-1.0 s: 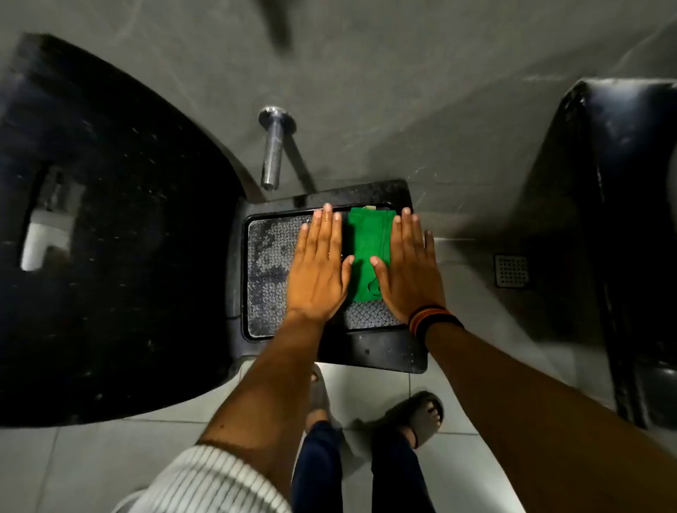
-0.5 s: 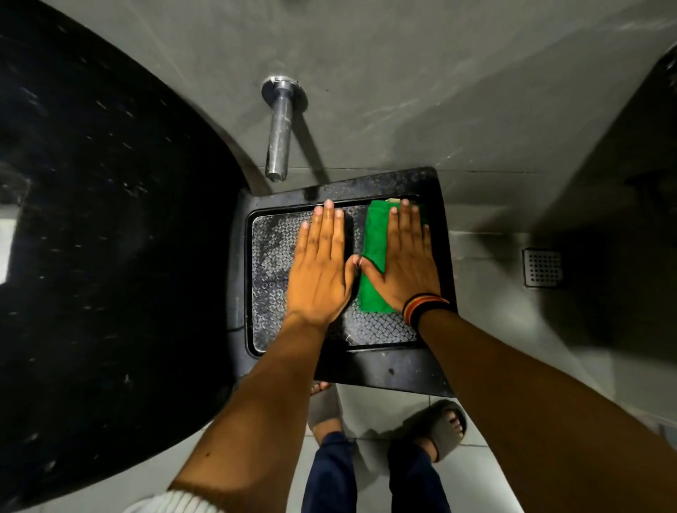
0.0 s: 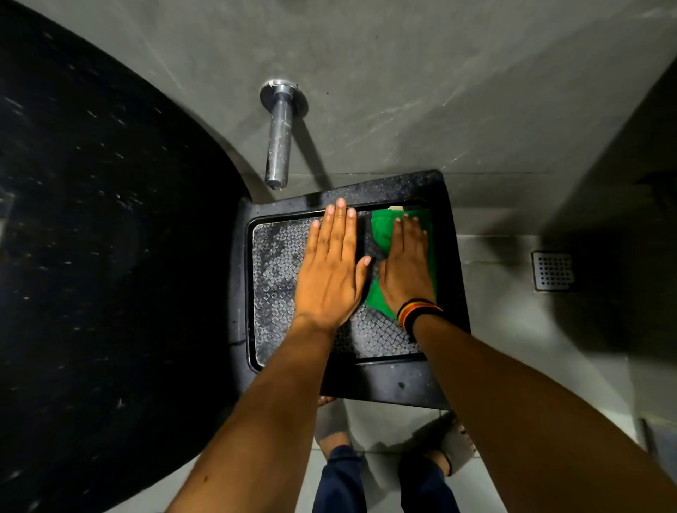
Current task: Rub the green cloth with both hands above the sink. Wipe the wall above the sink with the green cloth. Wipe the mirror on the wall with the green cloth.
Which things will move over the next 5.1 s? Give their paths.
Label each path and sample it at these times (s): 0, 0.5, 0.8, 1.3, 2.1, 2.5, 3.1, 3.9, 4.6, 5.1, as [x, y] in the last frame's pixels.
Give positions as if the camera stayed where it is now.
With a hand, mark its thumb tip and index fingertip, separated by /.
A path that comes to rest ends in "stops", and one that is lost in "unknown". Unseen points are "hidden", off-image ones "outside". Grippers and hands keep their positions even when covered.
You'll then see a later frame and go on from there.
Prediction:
green cloth: [398, 259] [471, 215] hidden hidden hidden hidden hidden hidden hidden hidden
left hand: [365, 252]/[344, 210] [432, 199]/[413, 126] unknown
right hand: [385, 260]/[401, 220] [482, 218]/[503, 155] unknown

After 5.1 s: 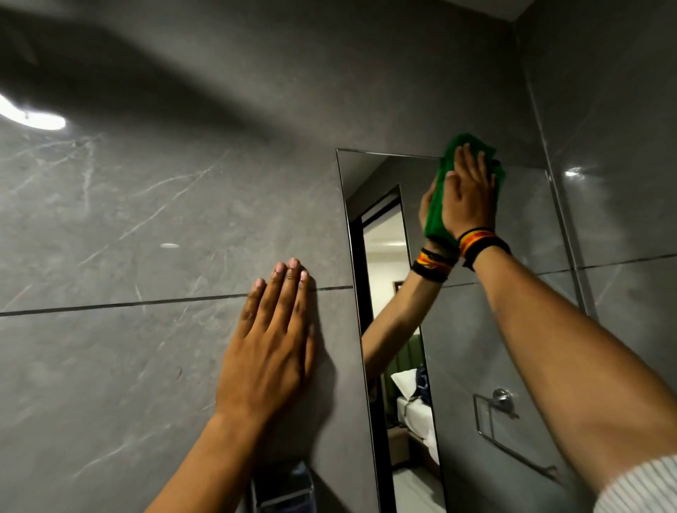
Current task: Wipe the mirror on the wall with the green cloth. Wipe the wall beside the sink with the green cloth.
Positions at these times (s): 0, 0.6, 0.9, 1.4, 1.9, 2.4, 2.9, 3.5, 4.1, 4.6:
green cloth: [464, 190] [537, 197] [548, 263] [589, 450] [585, 480] outside [406, 509] [137, 309] outside outside
left hand: [308, 322]/[295, 273] [308, 319]/[296, 269] [309, 320]/[295, 269] [314, 324]/[299, 270] [315, 323]/[299, 268] [308, 322]/[299, 271] [308, 329]/[294, 270] outside outside unknown
right hand: [455, 175]/[461, 151] [529, 174]/[544, 168] [544, 238]/[564, 233] [584, 415]/[604, 412] [582, 454]/[600, 439] outside/[406, 489] [404, 498]/[430, 449] [116, 317]/[126, 243] outside unknown

